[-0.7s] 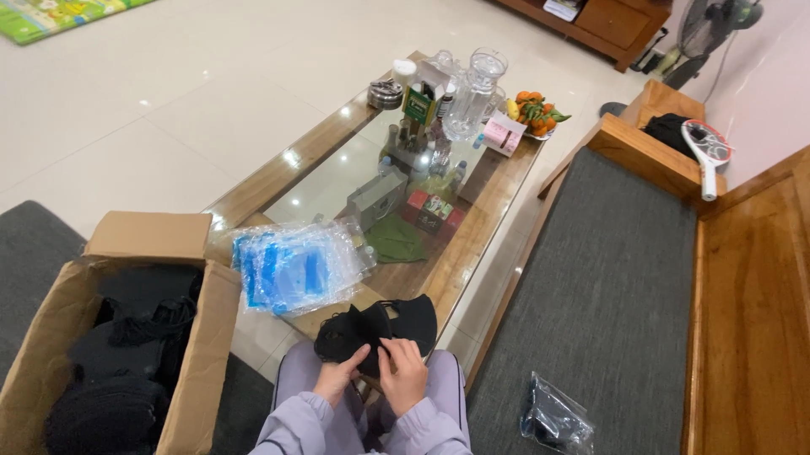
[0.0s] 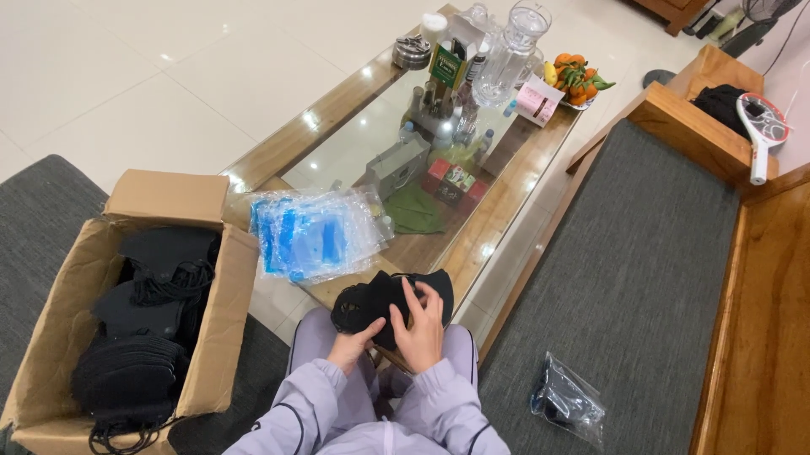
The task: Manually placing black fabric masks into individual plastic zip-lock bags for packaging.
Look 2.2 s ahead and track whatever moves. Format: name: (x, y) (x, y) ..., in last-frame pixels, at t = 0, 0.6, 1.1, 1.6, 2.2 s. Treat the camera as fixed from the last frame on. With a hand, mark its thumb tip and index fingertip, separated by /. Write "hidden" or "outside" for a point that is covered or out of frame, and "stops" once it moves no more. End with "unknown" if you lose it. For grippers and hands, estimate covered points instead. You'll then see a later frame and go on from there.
black fabric mask: hidden hidden hidden (408, 285) (429, 290)
right hand: (393, 310)/(402, 280) (392, 301)/(394, 291) (397, 304)/(402, 299) (420, 310)/(422, 305) (440, 312)/(455, 298)

